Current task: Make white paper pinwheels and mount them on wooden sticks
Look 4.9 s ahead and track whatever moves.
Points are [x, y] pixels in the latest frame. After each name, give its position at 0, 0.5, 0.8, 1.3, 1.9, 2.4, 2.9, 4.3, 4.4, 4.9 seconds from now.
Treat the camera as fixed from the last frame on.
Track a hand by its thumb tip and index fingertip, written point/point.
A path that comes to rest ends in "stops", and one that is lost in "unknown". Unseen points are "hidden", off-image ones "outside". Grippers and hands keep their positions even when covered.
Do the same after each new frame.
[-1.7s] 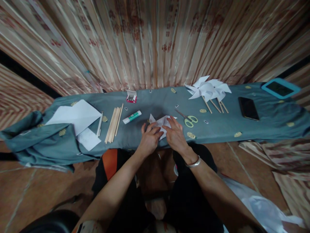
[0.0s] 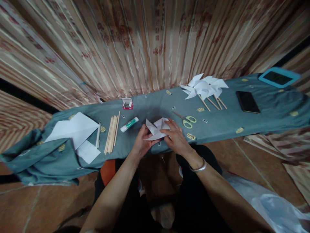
white paper pinwheel: [157, 130] [155, 128] [154, 130] [153, 132] [147, 127] [150, 129] [150, 129] [155, 131] stops
left hand: [145, 124]/[155, 125] [148, 126]/[155, 126] [155, 134]/[155, 130] [156, 133]/[154, 131] [147, 128]/[146, 126] [149, 130]/[149, 127] [149, 131]/[150, 128] [157, 134]/[155, 131] stops
right hand: [167, 136]/[158, 132] [161, 135]/[158, 128] [162, 135]/[157, 131] [161, 136]/[154, 132] [171, 135]/[166, 133] [168, 144]/[160, 140] [169, 143]/[161, 139] [160, 136]/[158, 136] stops

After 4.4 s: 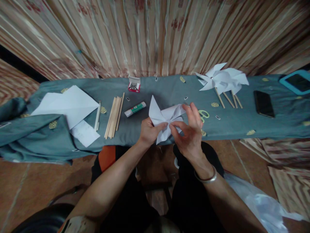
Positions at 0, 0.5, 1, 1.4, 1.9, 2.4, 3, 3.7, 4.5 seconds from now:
white paper pinwheel: [167, 120] [167, 121] [167, 122] [167, 122] [162, 119] [160, 121] [112, 96] [104, 94] [107, 95]
left hand: [169, 124]/[165, 120] [169, 125]/[166, 123] [170, 126]/[166, 124] [168, 125]/[166, 123] [163, 121]/[160, 117] [162, 123]/[158, 120] [112, 98]/[110, 96] [105, 96]/[102, 94] [106, 96]/[104, 94]
right hand: [172, 126]/[169, 126] [171, 125]/[170, 127] [171, 124]/[171, 126] [172, 124]/[172, 127] [175, 122]/[185, 107] [183, 117]/[181, 112] [150, 96]/[147, 97] [129, 86]/[133, 85] [132, 82]/[135, 84]

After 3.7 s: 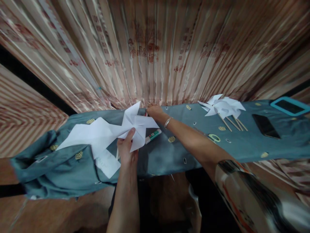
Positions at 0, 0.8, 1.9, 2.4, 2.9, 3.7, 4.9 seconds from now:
white paper pinwheel: [134, 126] [136, 126] [136, 126] [140, 126] [153, 126] [161, 129] [181, 135]
small metal thumbtack: hidden hidden hidden [170, 131] [176, 136] [174, 140] [185, 138]
left hand: [136, 128]/[131, 125] [137, 128]/[133, 126] [137, 128]/[133, 126] [143, 128]/[137, 125] [156, 128]/[151, 125] [164, 130]/[158, 127] [185, 138]/[182, 136]
right hand: [147, 114]/[149, 113] [148, 111]/[149, 112] [151, 112]/[149, 110] [171, 134]/[169, 135] [178, 141]/[173, 139] [175, 142]/[174, 143] [188, 141]/[186, 143]

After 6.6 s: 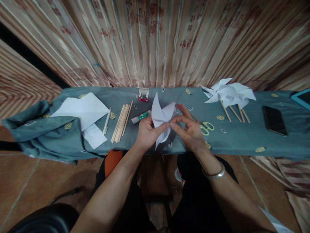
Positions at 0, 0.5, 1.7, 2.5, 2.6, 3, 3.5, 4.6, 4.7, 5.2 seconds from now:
white paper pinwheel: [164, 120] [162, 120] [167, 128] stops
small metal thumbtack: [170, 123] [167, 124] [167, 128] hidden hidden hidden hidden [166, 129] stops
left hand: [170, 124]/[167, 120] [168, 124]/[165, 121] [172, 128]/[165, 127] [170, 129]/[164, 127] unknown
right hand: [171, 124]/[170, 125] [168, 124]/[168, 125] [170, 129]/[170, 129] stops

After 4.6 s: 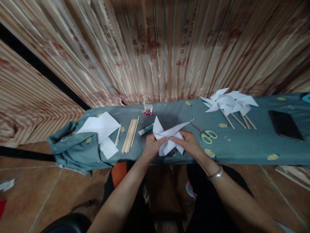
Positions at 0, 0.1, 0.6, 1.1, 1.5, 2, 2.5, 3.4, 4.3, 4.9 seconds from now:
white paper pinwheel: [168, 138] [168, 137] [168, 138] [168, 139] [167, 140] [167, 140] [165, 142] [168, 136] [168, 136] [177, 131]
wooden stick: [135, 131] [135, 131] [135, 131] [135, 131] [135, 131] [135, 131] [135, 131] [135, 131] [134, 130] [152, 127]
left hand: [170, 138]/[167, 137] [171, 138]/[167, 136] [171, 139]/[168, 136] [172, 140]/[168, 137] [171, 140]/[168, 137] [170, 141]/[167, 138] [168, 142]/[166, 139] [133, 137]/[134, 133] [132, 136]/[133, 133] [144, 138]/[145, 133]
right hand: [169, 138]/[169, 138] [170, 137]/[170, 138] [169, 139]/[169, 138] [170, 140]/[168, 139] [169, 141]/[168, 139] [168, 142]/[167, 140] [166, 143]/[166, 141] [171, 137]/[170, 136] [171, 138]/[170, 136] [180, 131]/[178, 131]

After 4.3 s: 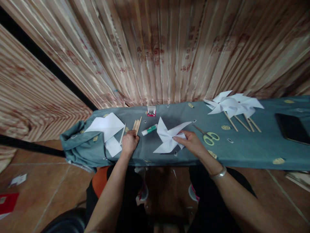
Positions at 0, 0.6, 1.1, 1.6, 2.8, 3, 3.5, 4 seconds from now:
white paper pinwheel: [170, 137] [178, 131] [185, 129] [176, 140] [180, 148] [180, 148] [181, 148] [181, 146]
wooden stick: [138, 129] [154, 125] [178, 139] [174, 131] [181, 132] [181, 133] [181, 133] [177, 134]
small metal thumbtack: [171, 137] hidden hidden [178, 141] hidden hidden hidden [182, 145]
left hand: [136, 136]/[136, 133] [147, 138]/[148, 133] [169, 151]/[172, 150] [175, 135]/[173, 135] [179, 143]/[178, 143] [179, 144]/[179, 143] [179, 145]/[179, 144] [179, 145]/[178, 149]
right hand: [173, 138]/[172, 136] [181, 132]/[180, 132] [187, 129]/[186, 130] [181, 141]/[178, 136] [189, 145]/[184, 142] [189, 145]/[184, 142] [187, 145]/[183, 143] [185, 145]/[183, 142]

